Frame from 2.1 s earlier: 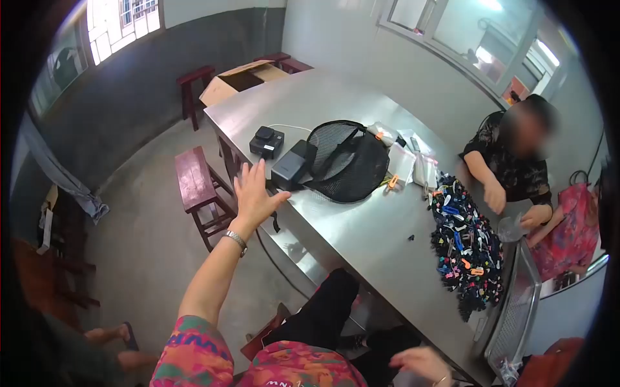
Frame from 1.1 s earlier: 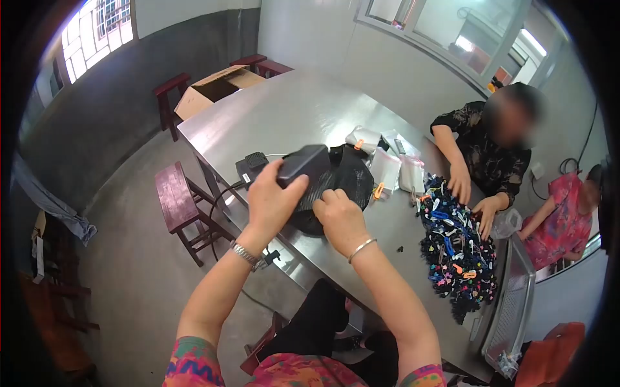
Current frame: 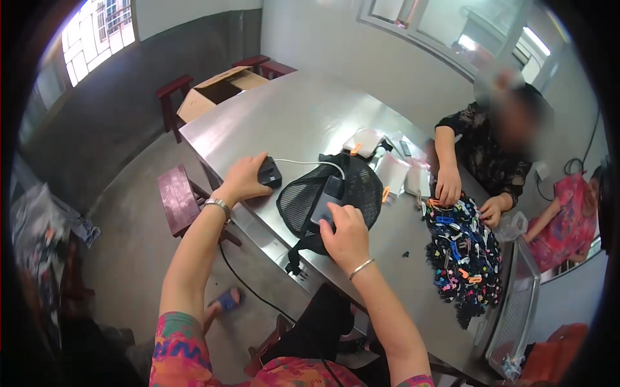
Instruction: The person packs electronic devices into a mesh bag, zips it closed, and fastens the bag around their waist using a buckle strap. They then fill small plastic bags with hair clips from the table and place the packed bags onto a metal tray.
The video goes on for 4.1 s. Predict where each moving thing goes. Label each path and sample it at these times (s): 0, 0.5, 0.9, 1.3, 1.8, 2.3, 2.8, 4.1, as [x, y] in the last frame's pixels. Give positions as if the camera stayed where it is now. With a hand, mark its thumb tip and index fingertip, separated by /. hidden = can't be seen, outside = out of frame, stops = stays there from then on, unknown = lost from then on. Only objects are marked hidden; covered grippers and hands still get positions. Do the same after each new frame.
gray power bank: [327, 201] [347, 212] stops
small black electronic box: [267, 174] [343, 179] [365, 198] [370, 196] [374, 206] stops
black mesh waist bag: [329, 201] [334, 206] [331, 195] [342, 197] [344, 202] [337, 209] [347, 210] [410, 270]
left hand: [268, 190]/[265, 155] [349, 197]/[321, 160] [358, 214]/[336, 172] [361, 213]/[347, 174] [367, 249]/[368, 218] [344, 258]/[328, 233] [332, 255]/[324, 250] [369, 283]/[371, 274]
right hand: [325, 222]/[330, 205] [344, 228]/[355, 208] [370, 214]/[377, 204] [371, 216]/[377, 206] [373, 235]/[376, 225] [373, 155]/[367, 148] [371, 156]/[363, 156] [452, 274]/[458, 262]

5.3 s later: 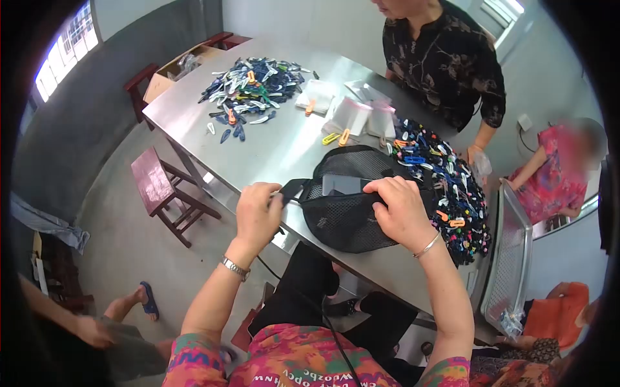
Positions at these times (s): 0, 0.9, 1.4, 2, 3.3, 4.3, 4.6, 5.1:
black mesh waist bag: [356, 199] [351, 198] [350, 195] [378, 194] [359, 197] [380, 195] [382, 202] [386, 209]
left hand: [277, 194]/[275, 184] [310, 189]/[307, 189] [305, 208]/[294, 183] [321, 192]/[316, 188] [308, 197]/[307, 183] [420, 221]/[426, 210] [428, 201]/[422, 192] [403, 179]/[407, 176]
right hand: [381, 205]/[372, 192] [389, 210]/[383, 205] [384, 205]/[378, 203] [331, 233]/[332, 214] [424, 178]/[422, 167] [427, 194]/[423, 192] [435, 197]/[431, 194] [437, 199]/[434, 197]

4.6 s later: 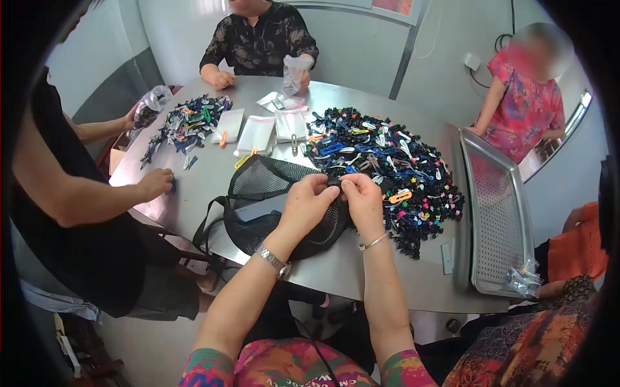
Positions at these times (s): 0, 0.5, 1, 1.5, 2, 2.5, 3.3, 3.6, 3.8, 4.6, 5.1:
black mesh waist bag: [281, 207] [290, 213] [286, 216] [265, 218] [264, 222] [268, 233] [257, 237] [264, 243] [297, 233] [398, 287] [410, 301]
left hand: [331, 189]/[325, 182] [292, 178]/[297, 173] [232, 201]/[234, 197] [227, 201]/[230, 194] [226, 205]/[227, 201] [253, 222]/[244, 219] [218, 197]/[226, 190] [221, 227]/[250, 194] [262, 252]/[272, 210] [254, 284]/[290, 268] [300, 304]/[333, 299]
right hand: [343, 181]/[340, 180] [353, 181]/[351, 181] [365, 185]/[366, 184] [259, 205]/[259, 190] [274, 205]/[272, 202] [275, 210]/[273, 207] [273, 225]/[263, 222] [271, 231]/[259, 223] [265, 230]/[254, 218] [513, 238]/[452, 207] [539, 177]/[503, 190]

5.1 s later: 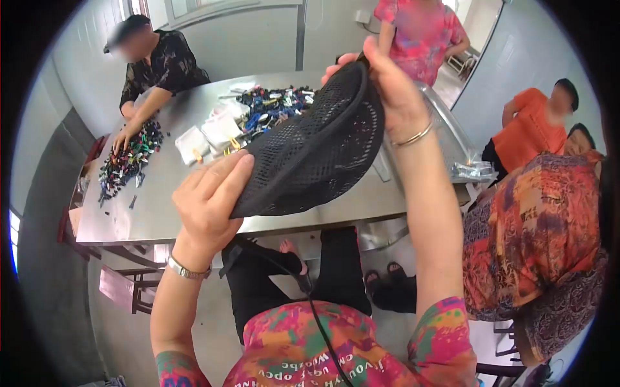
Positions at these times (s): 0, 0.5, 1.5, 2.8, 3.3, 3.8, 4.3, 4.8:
black mesh waist bag: [310, 150] [408, 240] [470, 295] [425, 325] [417, 344] hidden hidden hidden
left hand: [237, 190]/[248, 158] [360, 270]/[372, 261] [383, 312]/[382, 311] [354, 279]/[364, 270] [234, 330]/[236, 328] [268, 354]/[268, 350] [285, 338]/[285, 335] [304, 371]/[305, 368]
right hand: [371, 42]/[343, 60] [517, 89]/[511, 122] [554, 245]/[541, 270] [454, 318]/[451, 297] [429, 348]/[419, 332] [433, 318]/[425, 316] [466, 273]/[460, 264] [453, 221]/[444, 210]

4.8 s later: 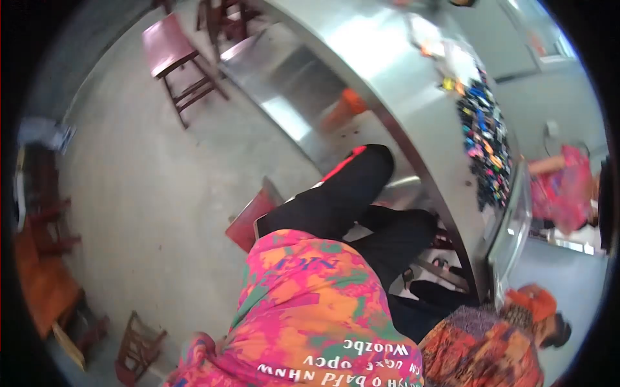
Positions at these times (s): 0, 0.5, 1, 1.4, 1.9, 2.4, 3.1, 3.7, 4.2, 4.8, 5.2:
black mesh waist bag: hidden [198, 280] [232, 227] [352, 223] [438, 306] [419, 267] [409, 258] [403, 261] [399, 262] [396, 264] [392, 264]
left hand: [253, 285]/[255, 282] [207, 289]/[212, 290] [246, 243]/[251, 247] [338, 242]/[339, 231] [346, 207]/[338, 208] [361, 216]/[362, 223] [378, 236]/[380, 229] [382, 239]/[386, 233] [375, 243]/[381, 238] [377, 248]/[381, 244] [375, 250]/[380, 245]
right hand: [495, 324]/[495, 311] [415, 281]/[410, 276] [391, 340]/[383, 337] [411, 332]/[413, 326] [414, 311]/[415, 303] [402, 277]/[401, 267] [405, 266]/[398, 262] [392, 269]/[388, 265] [393, 268]/[388, 265] [390, 266]/[384, 265] [384, 266]/[380, 263]

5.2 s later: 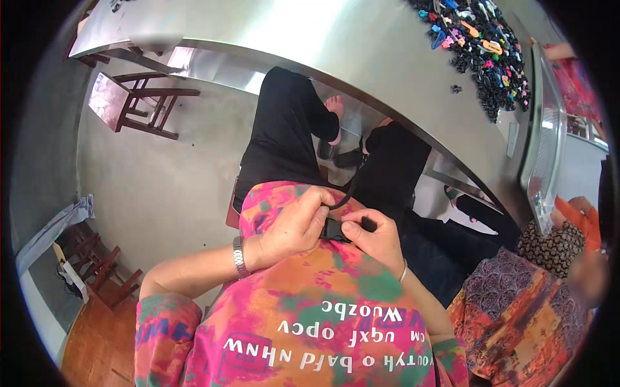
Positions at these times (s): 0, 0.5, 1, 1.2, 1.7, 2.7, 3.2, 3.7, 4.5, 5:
black mesh waist bag: [333, 229] [333, 227] [447, 311] [447, 311] hidden hidden hidden hidden hidden hidden
left hand: [324, 209]/[328, 202] [246, 185]/[248, 183] [272, 98]/[296, 34] [411, 125]/[451, 126] [440, 346]/[471, 338] [399, 327]/[404, 324] outside outside outside unknown
right hand: [343, 225]/[343, 220] [439, 209]/[427, 205] [434, 271]/[431, 245] [437, 354]/[433, 342] [457, 367]/[450, 358] unknown

